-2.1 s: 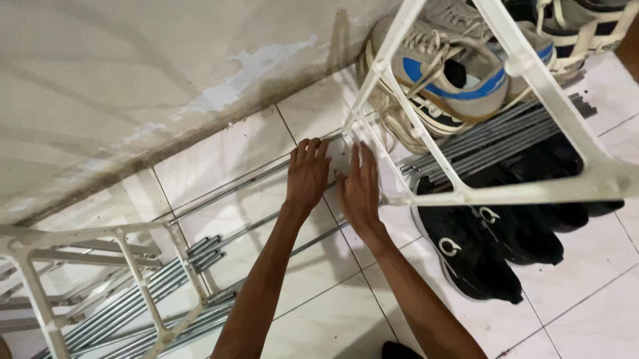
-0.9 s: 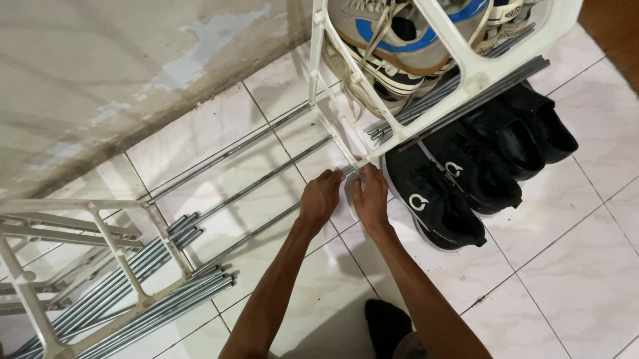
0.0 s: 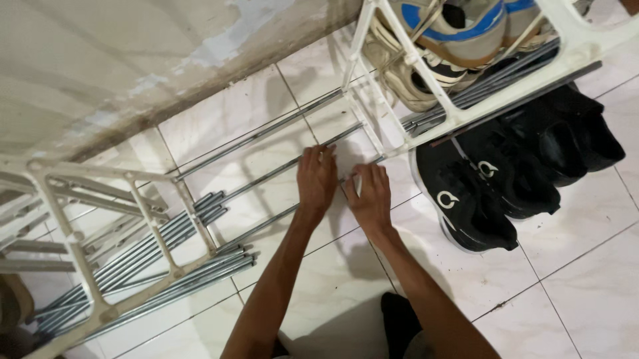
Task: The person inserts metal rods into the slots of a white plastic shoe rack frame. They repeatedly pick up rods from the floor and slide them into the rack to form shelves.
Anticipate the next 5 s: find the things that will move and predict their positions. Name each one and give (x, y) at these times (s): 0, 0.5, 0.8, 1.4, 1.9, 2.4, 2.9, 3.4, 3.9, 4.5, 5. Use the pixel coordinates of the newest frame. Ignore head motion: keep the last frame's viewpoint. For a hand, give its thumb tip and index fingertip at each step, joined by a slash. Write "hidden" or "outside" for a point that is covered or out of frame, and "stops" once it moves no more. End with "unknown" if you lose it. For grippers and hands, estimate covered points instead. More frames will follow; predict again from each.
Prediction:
thin metal rod: hidden hidden hidden hidden hidden hidden hidden hidden (530, 96) (426, 161) (260, 168)
left hand: (332, 158)/(332, 145) (245, 195)/(224, 180) (234, 198)/(210, 183) (232, 195)/(210, 174) (241, 181)/(239, 170) (344, 169)/(354, 149) (424, 148)/(424, 127) (429, 129)/(431, 116) (431, 138)/(432, 134) (314, 151)/(312, 140) (143, 191)/(125, 178)
right hand: (349, 178)/(355, 172) (287, 190)/(291, 152) (284, 187)/(289, 151) (270, 178)/(273, 139) (307, 160)/(303, 147) (374, 153)/(377, 155) (447, 139)/(453, 133) (451, 130)/(458, 127) (455, 129)/(457, 115) (346, 155)/(340, 144) (171, 188)/(166, 178)

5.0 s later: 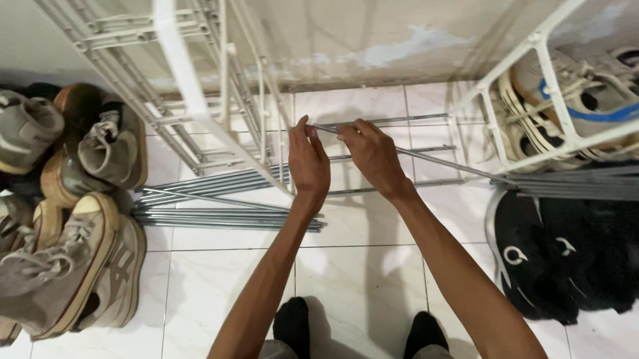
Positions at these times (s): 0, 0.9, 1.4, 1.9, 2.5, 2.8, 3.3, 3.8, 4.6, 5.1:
thin metal rod: (411, 154) (382, 103) (388, 124) (382, 124) (379, 99) (381, 97) (382, 107) (383, 112) (387, 102) (381, 107)
white plastic rack side frame: (226, 70) (219, 55) (224, 62) (215, 66) (211, 74) (206, 75) (208, 77) (205, 78) (202, 84) (217, 79)
left hand: (313, 132)/(306, 118) (281, 134)/(255, 103) (281, 139)/(261, 103) (284, 137)/(264, 103) (286, 139)/(264, 103) (290, 141)/(264, 103) (294, 140)/(265, 102) (296, 141)/(267, 103) (300, 145)/(266, 102) (288, 134)/(261, 106)
right hand: (340, 138)/(341, 130) (293, 95)/(295, 92) (297, 99)/(300, 98) (293, 104)/(296, 103) (292, 103)/(295, 101) (291, 100)/(295, 101) (292, 103)/(298, 105) (290, 107)/(297, 103) (289, 105)/(300, 108) (296, 109)/(296, 103)

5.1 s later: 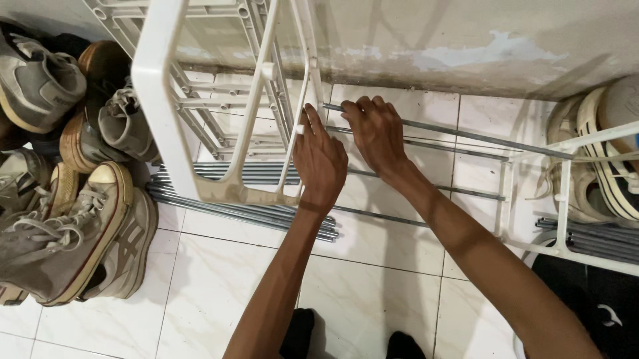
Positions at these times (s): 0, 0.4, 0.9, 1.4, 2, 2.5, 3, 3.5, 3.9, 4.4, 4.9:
thin metal rod: (447, 131) (447, 133) (452, 121) (444, 125) (446, 123) (444, 119) (458, 123) (453, 126) (443, 129) stops
white plastic rack side frame: (263, 71) (256, 78) (240, 83) (239, 82) (236, 86) (224, 84) (327, 149) stops
white plastic rack side frame: (607, 199) (607, 199) (607, 199) (607, 199) (607, 199) (607, 199) (607, 199) (607, 199) outside outside outside
left hand: (330, 141)/(306, 106) (338, 143)/(311, 105) (341, 147)/(312, 105) (339, 145)/(310, 108) (339, 147)/(308, 105) (340, 148)/(310, 105) (364, 150)/(350, 110) (464, 149)/(475, 118) (529, 153)/(546, 132) (528, 147)/(577, 133) (549, 149)/(561, 140)
right hand: (346, 116)/(348, 110) (343, 114)/(344, 109) (341, 106)/(346, 109) (339, 116)/(345, 105) (338, 110)/(342, 108) (339, 107)/(343, 113) (378, 108)/(385, 109) (527, 140)/(530, 150) (575, 164)/(600, 154) (583, 161)/(591, 151) (593, 158)/(595, 152)

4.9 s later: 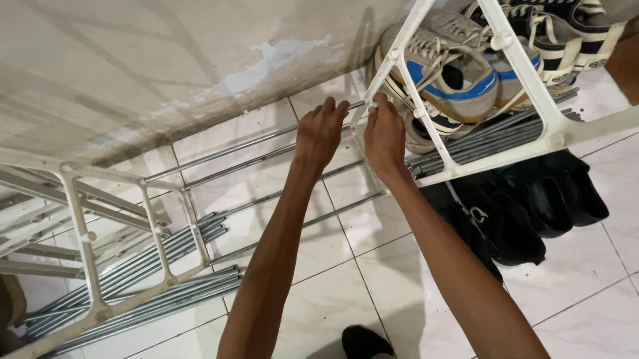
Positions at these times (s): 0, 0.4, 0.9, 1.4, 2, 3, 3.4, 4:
white plastic rack side frame: (461, 82) (461, 84) (458, 85) (459, 85) (458, 84) (459, 91) (458, 95) (459, 88)
left hand: (344, 114)/(345, 103) (347, 113)/(341, 113) (346, 113)/(341, 109) (347, 114)/(343, 111) (347, 113)/(342, 110) (348, 111)/(340, 114) (348, 114)/(341, 117) (335, 113)/(328, 120)
right hand: (372, 108)/(371, 103) (372, 109)/(373, 103) (371, 110)/(371, 100) (371, 111)/(372, 101) (370, 110)/(371, 103) (367, 112)/(368, 105) (349, 126)/(366, 104) (345, 114)/(365, 111)

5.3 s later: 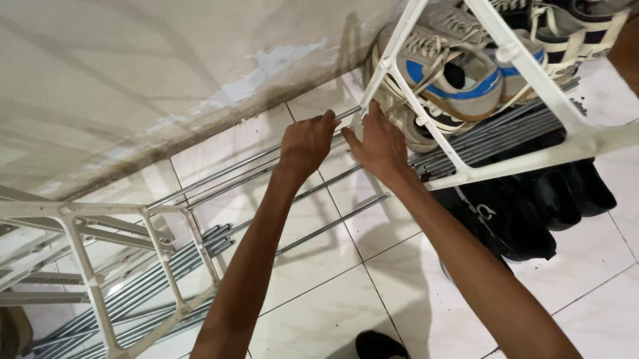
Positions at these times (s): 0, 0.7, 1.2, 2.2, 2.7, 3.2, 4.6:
thin metal rod: (255, 158) (241, 129) stops
thin metal rod: hidden hidden hidden hidden hidden (516, 161) (227, 180)
white plastic rack side frame: (92, 280) (92, 280) (92, 280) (92, 280) (92, 280) (92, 280) outside
white plastic rack side frame: (467, 92) outside stops
left hand: (337, 123)/(328, 123) (359, 162)/(360, 136) (424, 204)/(420, 165) (427, 185)/(427, 177) (440, 187)/(439, 182) (430, 190)/(430, 182) (135, 243)/(74, 237)
right hand: (344, 130)/(368, 109) (366, 177)/(378, 140) (433, 217)/(436, 214) (455, 186)/(458, 170) (460, 187)/(458, 171) (453, 184)/(455, 173) (126, 222)/(123, 214)

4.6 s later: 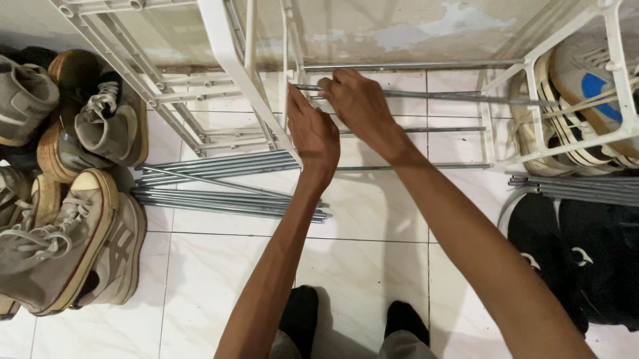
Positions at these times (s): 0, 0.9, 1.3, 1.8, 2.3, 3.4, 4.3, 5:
thin metal rod: (424, 96) (426, 116) (417, 125) (406, 138) (402, 140) (400, 147) (405, 141) (407, 127)
white plastic rack side frame: (250, 45) (221, 42) (208, 57) (203, 64) (202, 64) (196, 61) stops
left hand: (318, 115)/(290, 83) (308, 140)/(292, 107) (297, 136)/(278, 105) (291, 138)/(279, 106) (293, 140)/(278, 108) (290, 130)/(272, 102) (289, 132)/(272, 102) (294, 140)/(274, 102)
right hand: (323, 93)/(323, 85) (322, 115)/(325, 109) (305, 118)/(315, 118) (307, 119)/(314, 119) (304, 119)/(309, 120) (304, 117)/(311, 124) stops

